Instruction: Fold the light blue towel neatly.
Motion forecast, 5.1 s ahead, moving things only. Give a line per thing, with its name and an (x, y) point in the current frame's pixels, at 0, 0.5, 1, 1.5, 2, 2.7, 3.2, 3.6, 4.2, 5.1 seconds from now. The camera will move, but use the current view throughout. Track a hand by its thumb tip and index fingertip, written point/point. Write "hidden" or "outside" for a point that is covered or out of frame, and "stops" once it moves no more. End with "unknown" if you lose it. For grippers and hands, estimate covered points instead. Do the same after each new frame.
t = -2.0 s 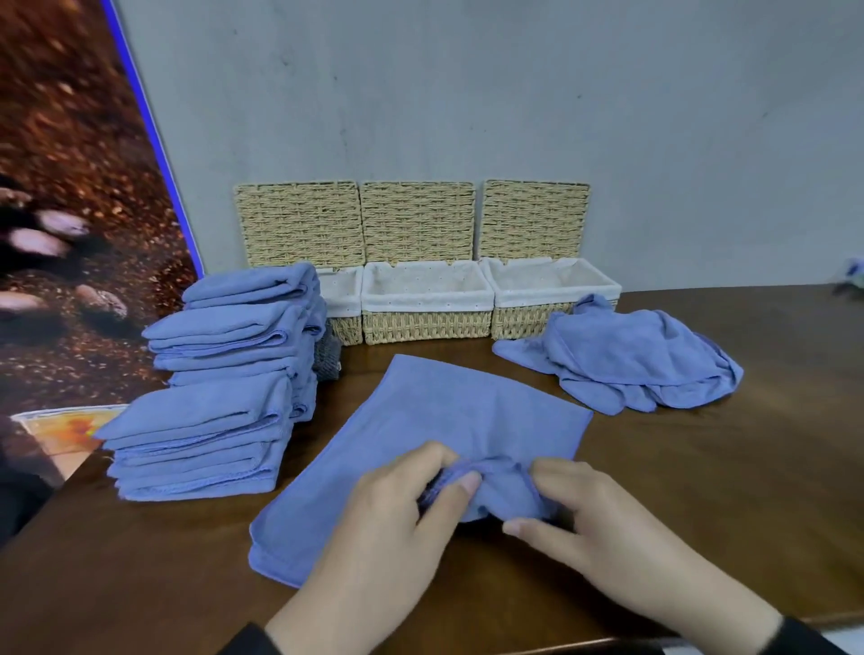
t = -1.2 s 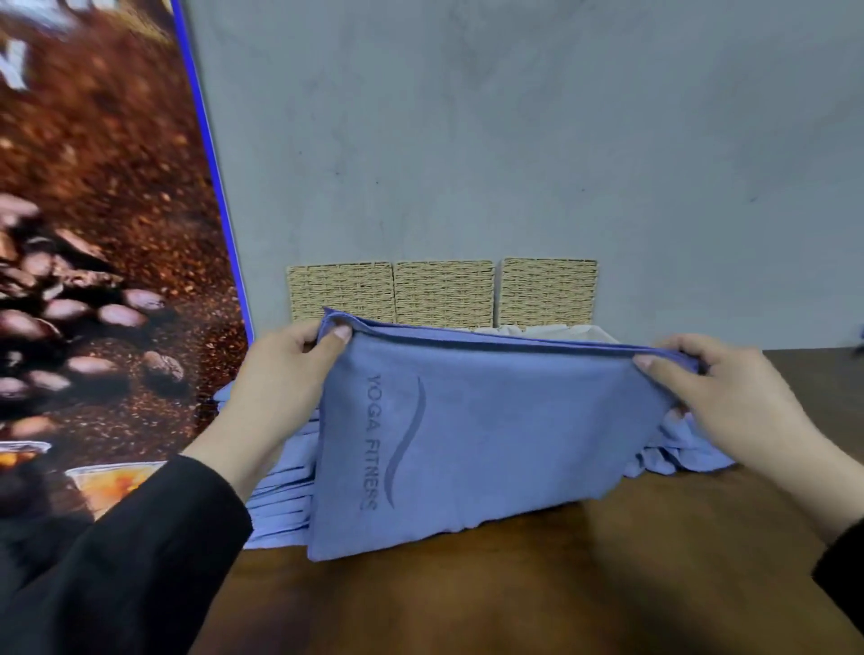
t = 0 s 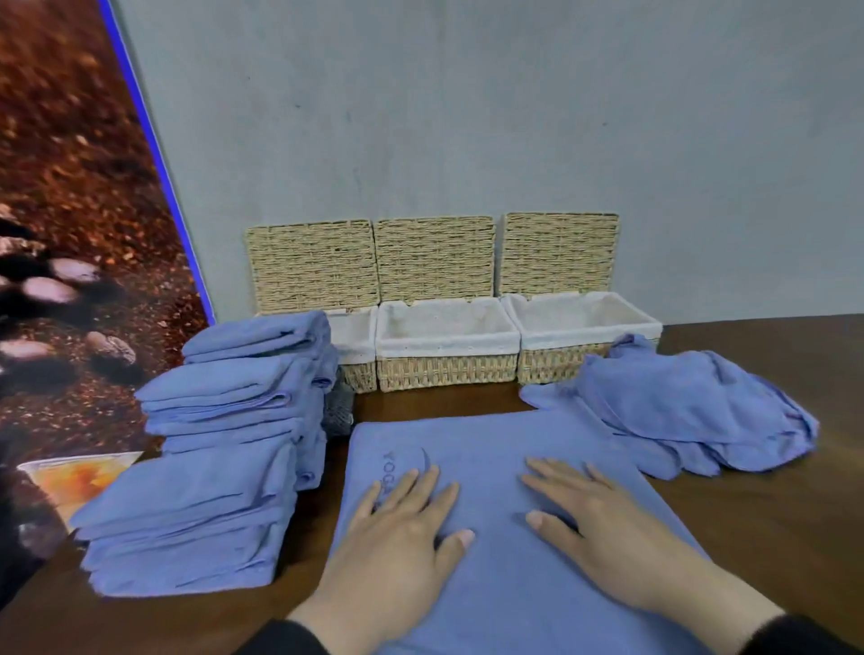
light blue towel: (499, 533) (499, 533) (499, 518) (519, 565) (514, 531) (470, 546) (477, 512) (476, 510) (474, 449) (468, 460)
left hand: (475, 527)/(459, 472) (517, 631)/(504, 588) outside/(428, 642) (338, 538)/(327, 575) (389, 462)/(421, 433) (451, 492)/(422, 511) (453, 498)/(456, 464) (451, 517)/(454, 472) (442, 450)/(446, 467) (423, 426)/(422, 398)
right hand: (527, 515)/(512, 471) (523, 647)/(539, 623) (598, 623)/(582, 609) (706, 538)/(683, 532) (595, 444)/(597, 429) (479, 488)/(484, 473) (492, 465)/(479, 442) (563, 529)/(520, 521) (518, 444)/(555, 477) (500, 395)/(502, 380)

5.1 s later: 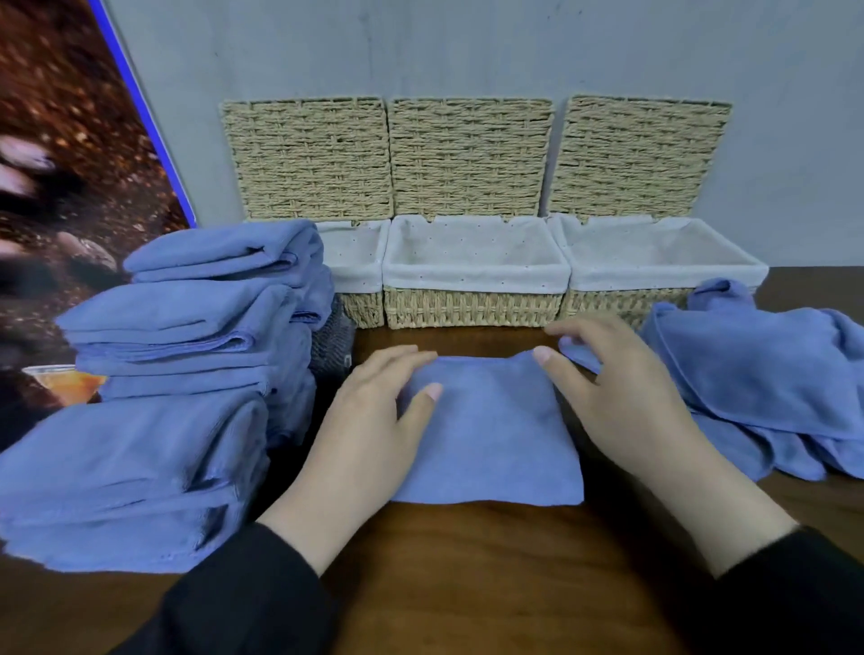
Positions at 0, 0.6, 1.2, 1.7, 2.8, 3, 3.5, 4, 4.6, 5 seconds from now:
light blue towel: (489, 429) (487, 433) (489, 413) (488, 435) (506, 416) (529, 408) (274, 327) (271, 351) (132, 383) (132, 383)
light blue towel: (769, 367) (769, 367) (769, 367) (769, 367) (769, 367) (769, 367) (769, 367) (769, 367) (769, 367) (796, 359)
left hand: (433, 383)/(435, 346) (460, 434)/(468, 383) (451, 442)/(451, 433) (437, 415)/(427, 386) (464, 412)/(437, 365) (476, 411)/(423, 333) outside (6, 373)/(57, 375) (553, 462)/(540, 418) (599, 396)/(586, 363)
right hand: (540, 352)/(543, 330) (522, 433)/(498, 381) (532, 478)/(527, 437) (544, 417)/(541, 383) (555, 401)/(554, 396) (572, 383)/(561, 401) (132, 367)/(179, 308) (149, 361)/(176, 344) (624, 433)/(622, 414) (687, 388)/(693, 381)

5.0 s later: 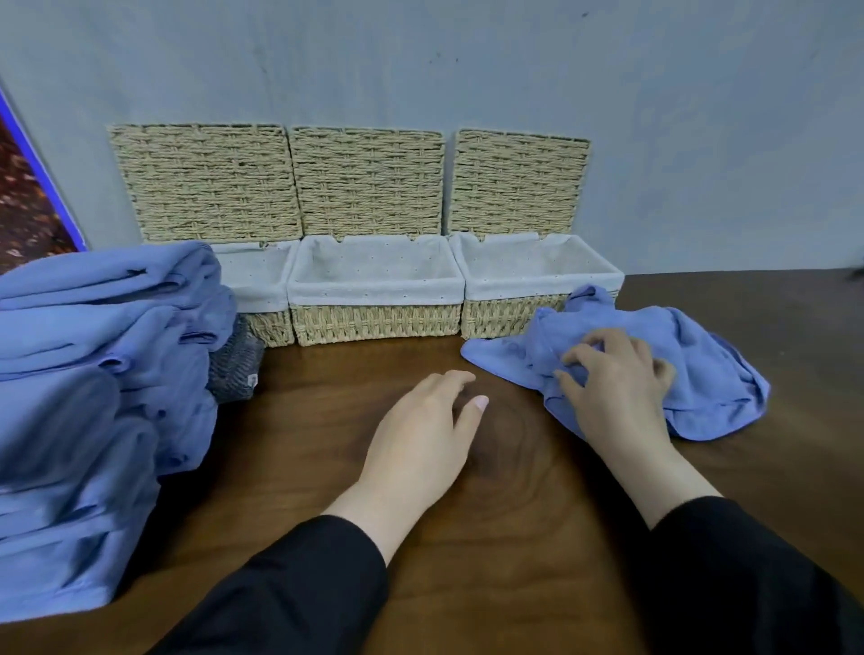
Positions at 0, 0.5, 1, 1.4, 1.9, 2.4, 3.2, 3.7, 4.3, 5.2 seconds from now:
light blue towel: (641, 348) (589, 355) (492, 373) (489, 390) (480, 390) (453, 416) (322, 415) (358, 507) (384, 313) (423, 360)
left hand: (481, 391)/(474, 364) (449, 336)/(468, 350) (324, 321)/(346, 365) (471, 392)/(471, 373) (488, 401)/(481, 325) (364, 343)/(392, 372) outside (131, 208)/(46, 268) (250, 99)/(237, 83) (306, 247)/(308, 202)
right hand: (566, 380)/(570, 374) (472, 363)/(462, 360) (478, 397)/(476, 385) (493, 378)/(472, 363) (498, 385)/(478, 381) (449, 421)/(451, 418) (635, 192)/(589, 174) (577, 306)/(571, 291) (494, 170)/(509, 134) (473, 283)/(489, 329)

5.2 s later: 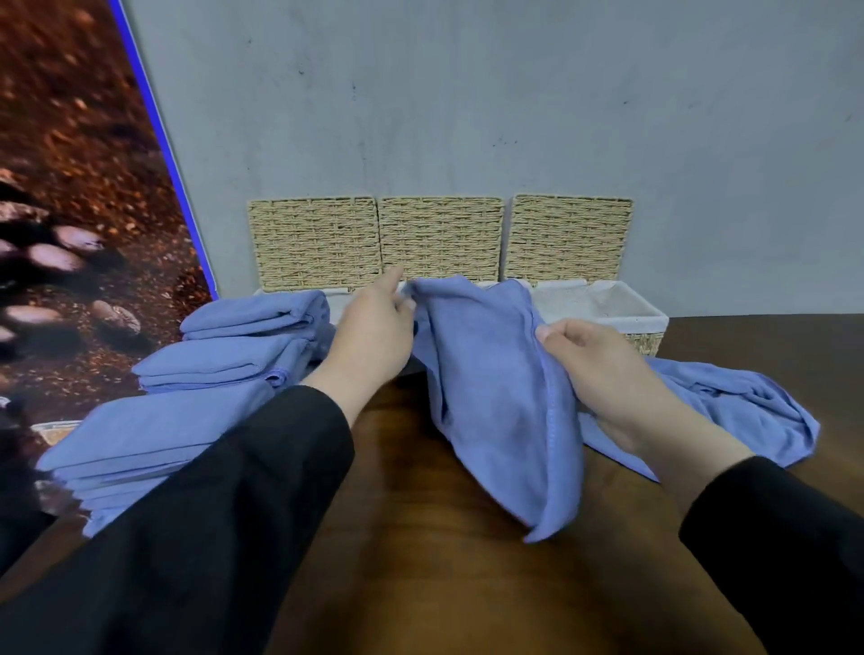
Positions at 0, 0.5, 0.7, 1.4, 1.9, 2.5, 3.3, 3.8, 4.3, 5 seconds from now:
light blue towel: (497, 385) (466, 406) (463, 398) (466, 397) (469, 388) (471, 388) (476, 398) (474, 471) (505, 386) (480, 498)
left hand: (405, 296)/(406, 262) (448, 449)/(454, 419) (418, 437)/(434, 413) (486, 463)/(479, 452) (454, 424)/(466, 438) (401, 425)/(423, 410) (379, 421)/(400, 432) (380, 394)/(357, 424) (364, 384)/(369, 420) (406, 565)/(398, 569)
right hand: (536, 325)/(549, 362) (482, 500)/(475, 478) (499, 467)/(512, 465) (508, 449)/(518, 451) (531, 442)/(501, 421) (565, 403)/(564, 417) (606, 411)/(596, 421) (604, 428)/(628, 456) (655, 424)/(641, 440) (585, 553)/(591, 573)

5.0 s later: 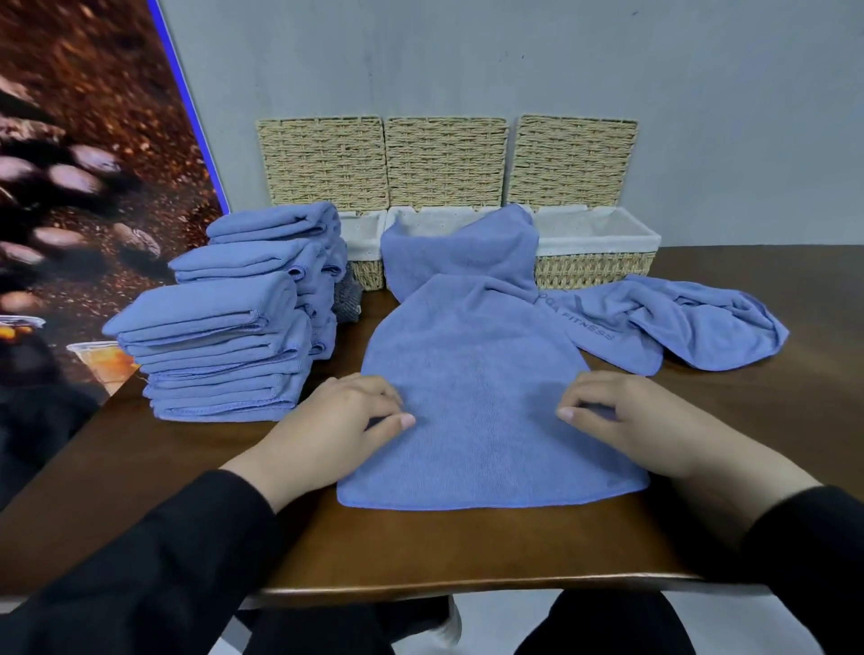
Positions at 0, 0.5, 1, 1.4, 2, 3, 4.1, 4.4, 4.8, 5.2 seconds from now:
light blue towel: (475, 371) (486, 369) (500, 370) (484, 340) (471, 369) (485, 351) (473, 334) (474, 394) (480, 381) (472, 394)
left hand: (412, 417)/(405, 429) (440, 297)/(429, 322) (432, 300)/(433, 292) (435, 280)/(430, 253) (460, 334)/(469, 303) (404, 287)/(410, 284) (351, 134)/(364, 163) (386, 406)/(395, 410) (371, 358)/(380, 361) (377, 445)/(376, 453)
right hand: (562, 413)/(566, 429) (522, 288)/(523, 300) (528, 223)/(540, 244) (499, 265)/(508, 266) (482, 335)/(470, 337) (599, 232)/(590, 238) (638, 179)/(621, 181) (564, 430)/(584, 426) (616, 371)/(632, 374) (603, 468)/(575, 460)

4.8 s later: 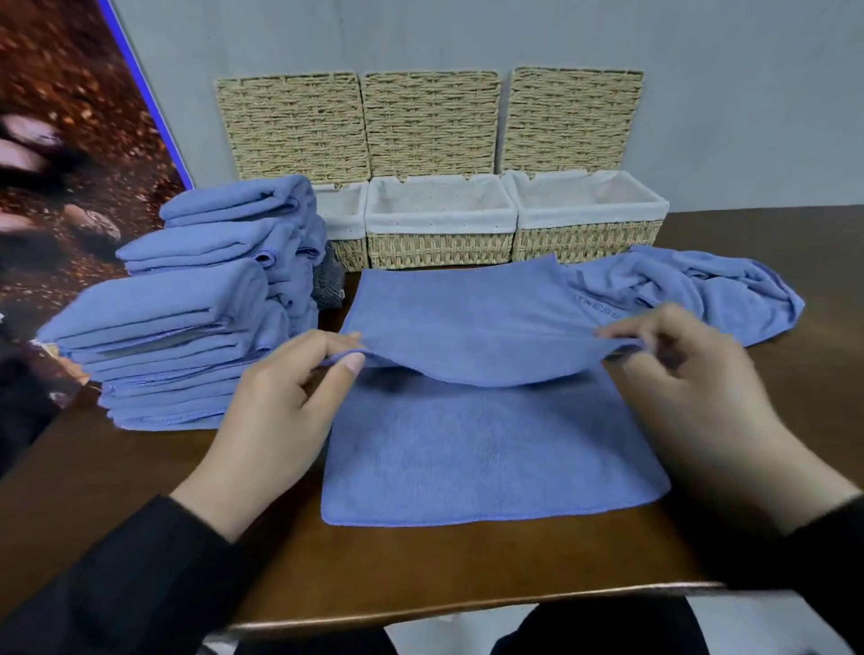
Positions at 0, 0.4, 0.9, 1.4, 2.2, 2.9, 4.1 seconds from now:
light blue towel: (479, 378) (471, 391) (477, 399) (440, 388) (430, 372) (514, 295) (490, 394)
left hand: (354, 360)/(366, 360) (366, 453)/(366, 463) (365, 524)/(341, 533) (546, 483)/(535, 435) (367, 263)/(331, 331) (328, 172)/(339, 185) (414, 450)/(417, 395)
right hand: (630, 360)/(649, 365) (616, 466)/(587, 463) (621, 533)/(612, 496) (534, 468)/(530, 460) (611, 354)/(634, 368) (715, 174)/(682, 204) (570, 473)/(553, 445)

